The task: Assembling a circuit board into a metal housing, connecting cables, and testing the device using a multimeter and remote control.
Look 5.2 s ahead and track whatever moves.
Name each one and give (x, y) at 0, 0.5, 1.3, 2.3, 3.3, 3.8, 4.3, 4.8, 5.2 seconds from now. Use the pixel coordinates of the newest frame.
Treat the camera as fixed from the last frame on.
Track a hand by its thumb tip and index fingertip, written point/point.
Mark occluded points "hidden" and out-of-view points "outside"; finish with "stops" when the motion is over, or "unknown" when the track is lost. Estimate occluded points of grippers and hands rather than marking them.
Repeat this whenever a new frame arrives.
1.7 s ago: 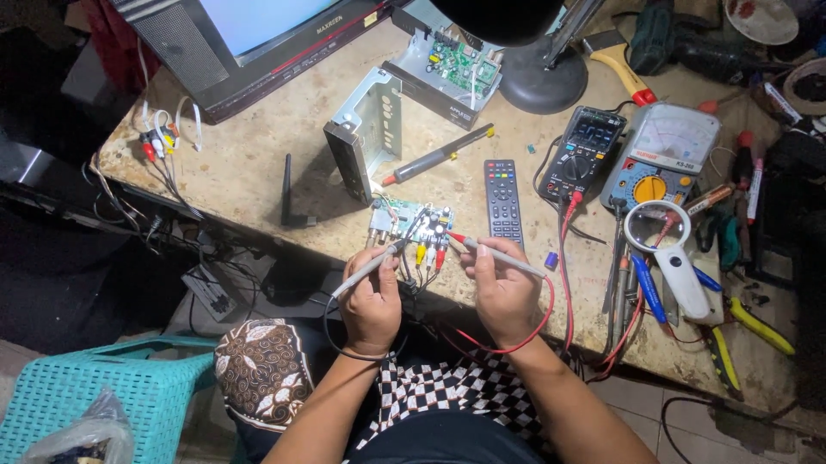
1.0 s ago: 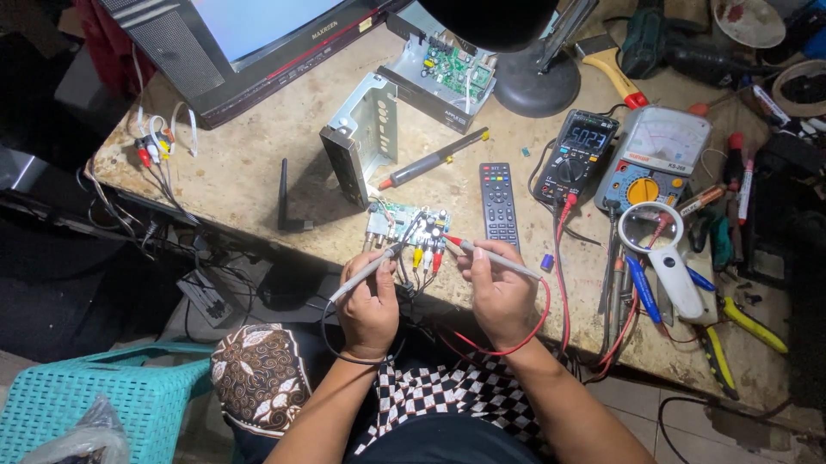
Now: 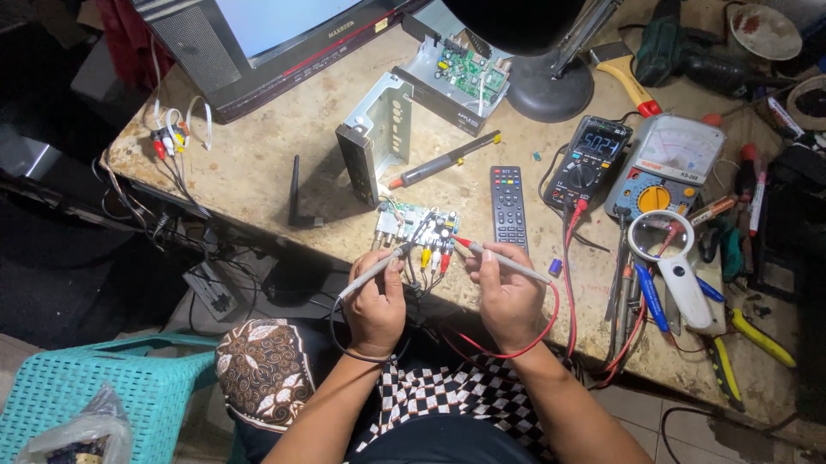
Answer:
grey multimeter probe with black tip: (376, 269) (376, 270) (367, 275) (577, 327) (594, 290) stops
grey multimeter probe with red tip: (505, 260) (505, 260) (510, 262) (587, 337) (600, 306) stops
left hand: (392, 257)/(390, 255) (393, 257)/(390, 255) (389, 263)/(385, 259) (301, 343)/(291, 328) (345, 363)/(318, 375) (331, 356)/(317, 364) (310, 353)/(300, 348) (313, 348)/(303, 341) (314, 347)/(303, 339)
right hand: (485, 254)/(483, 246) (486, 254)/(484, 246) (491, 255)/(487, 245) (564, 353)/(569, 341) (436, 425)/(425, 406) (382, 392)/(381, 397) (368, 381)/(373, 389) stops

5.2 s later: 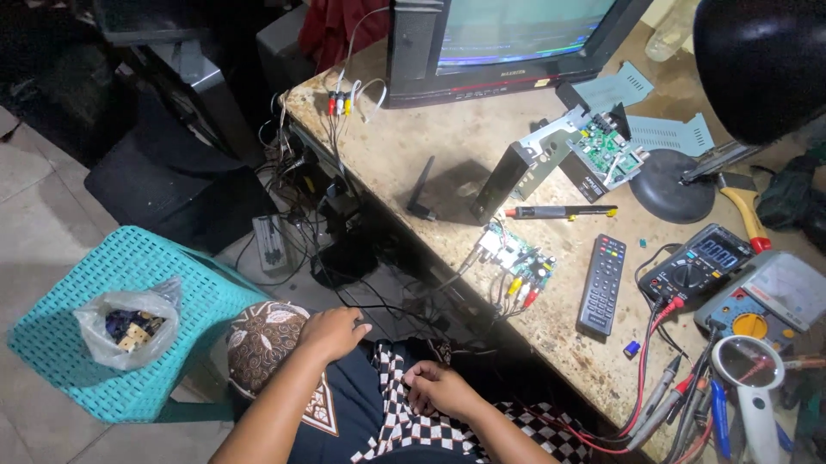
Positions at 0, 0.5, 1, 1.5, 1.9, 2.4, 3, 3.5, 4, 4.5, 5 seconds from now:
black USB Wi-Fi antenna dongle: (418, 192) (418, 192) (418, 192) (421, 185) (430, 187) (440, 262) (464, 282) (467, 281) (475, 282) stops
left hand: (369, 325)/(358, 315) (370, 324)/(360, 316) (372, 256)/(368, 255) (429, 213)/(414, 196) (418, 200)/(414, 197) (457, 271)/(454, 260) (473, 285)/(469, 274) (475, 283)/(473, 275) (486, 281)/(483, 273) stops
right hand: (407, 376)/(407, 385) (409, 374)/(410, 382) (420, 415)/(417, 405) (539, 301)/(572, 253) (544, 303)/(597, 261) (559, 315)/(602, 254) (539, 232)/(536, 230) (525, 228)/(520, 231) stops

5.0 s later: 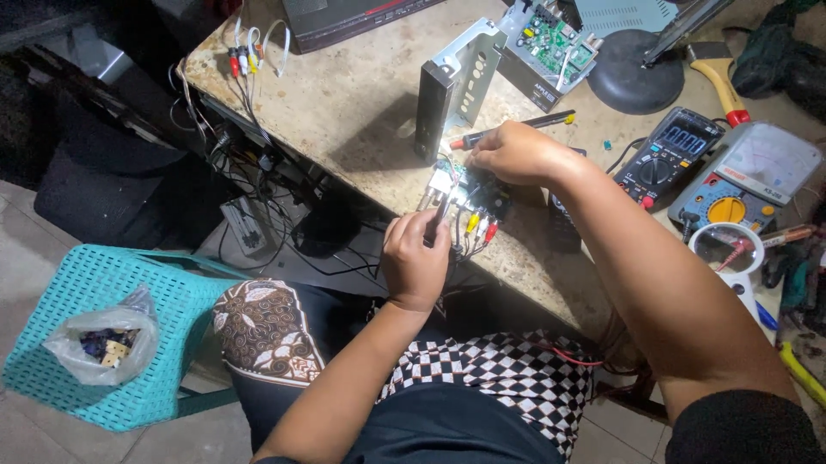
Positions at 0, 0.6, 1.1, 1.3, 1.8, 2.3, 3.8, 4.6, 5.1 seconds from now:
grey multimeter probe with black tip: (638, 292) (638, 292) (638, 292) (638, 292) (638, 292) (638, 292) (397, 168) (417, 179) (418, 179)
grey multimeter probe with red tip: (648, 304) (648, 304) (648, 304) (648, 304) (648, 304) (648, 304) (557, 246) stops
left hand: (442, 222)/(436, 212) (445, 219)/(438, 207) (446, 224)/(433, 199) (442, 236)/(418, 203) (478, 307)/(474, 287) (475, 325)/(478, 314) (426, 170)/(428, 165) (442, 182)/(445, 181) (446, 183)/(446, 182)
right hand: (473, 161)/(470, 167) (468, 166)/(462, 172) (478, 160)/(474, 161) (568, 150)/(554, 144) (628, 309)/(650, 300) (619, 329)/(659, 309) (552, 237)/(546, 217) (550, 230)/(548, 224) (548, 231)/(546, 223)

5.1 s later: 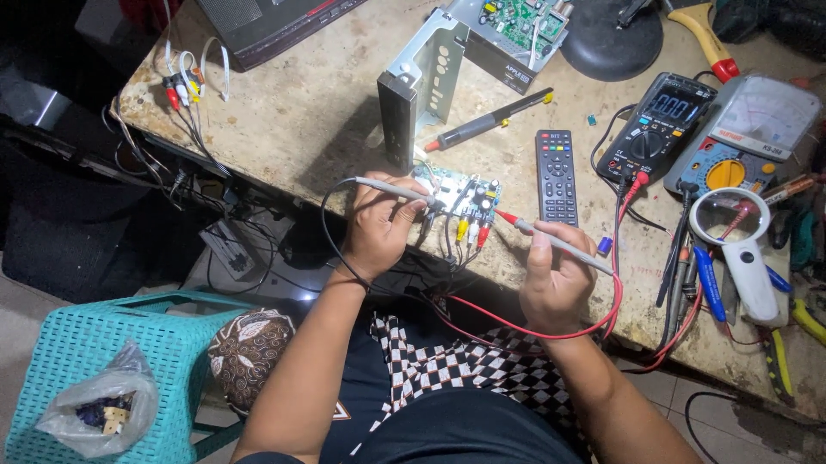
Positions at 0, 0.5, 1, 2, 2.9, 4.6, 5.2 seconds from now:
grey multimeter probe with black tip: (395, 189) (397, 188) (397, 188) (387, 190) (595, 268) (618, 242) (618, 242)
grey multimeter probe with red tip: (558, 242) (555, 241) (552, 238) (544, 238) (609, 265) (630, 255) (630, 255)
black remote control: (556, 179) (556, 179) (556, 179) (556, 179) (556, 179) (527, 161) (570, 175)
left hand: (424, 200)/(425, 197) (425, 199)/(425, 196) (424, 200)/(425, 196) (419, 199)/(419, 194) (412, 353)/(411, 338) unknown
right hand: (542, 235)/(538, 226) (540, 235)/(537, 227) (535, 234)/(533, 226) (541, 235)/(537, 228) (653, 305)/(631, 276) (511, 197)/(534, 159) (540, 208)/(583, 171)

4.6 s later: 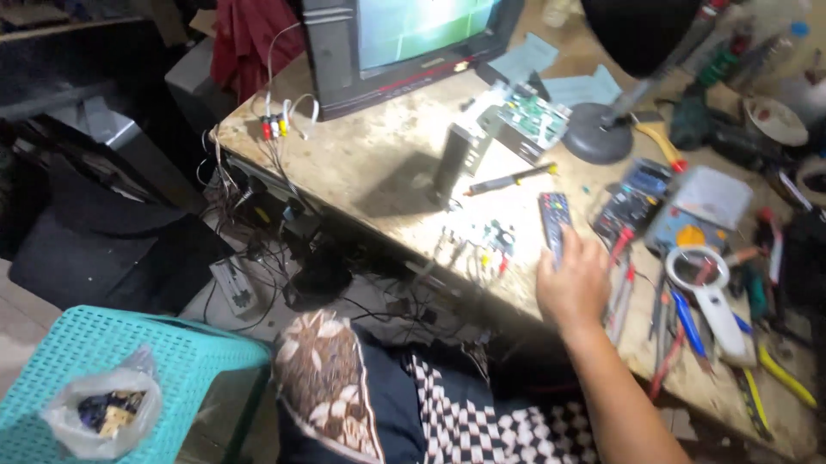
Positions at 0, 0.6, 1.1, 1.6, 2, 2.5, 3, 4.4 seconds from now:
black remote control: (558, 232) (593, 246) (496, 342) (471, 368) (453, 391) (433, 388) (410, 339) (420, 336)
right hand: (549, 252)/(568, 226) (572, 262)/(606, 237) (475, 375)/(486, 344) (460, 411)/(463, 382) (447, 407)/(447, 407) (441, 402)/(425, 399) (434, 336)/(409, 334) (434, 323)/(423, 331)

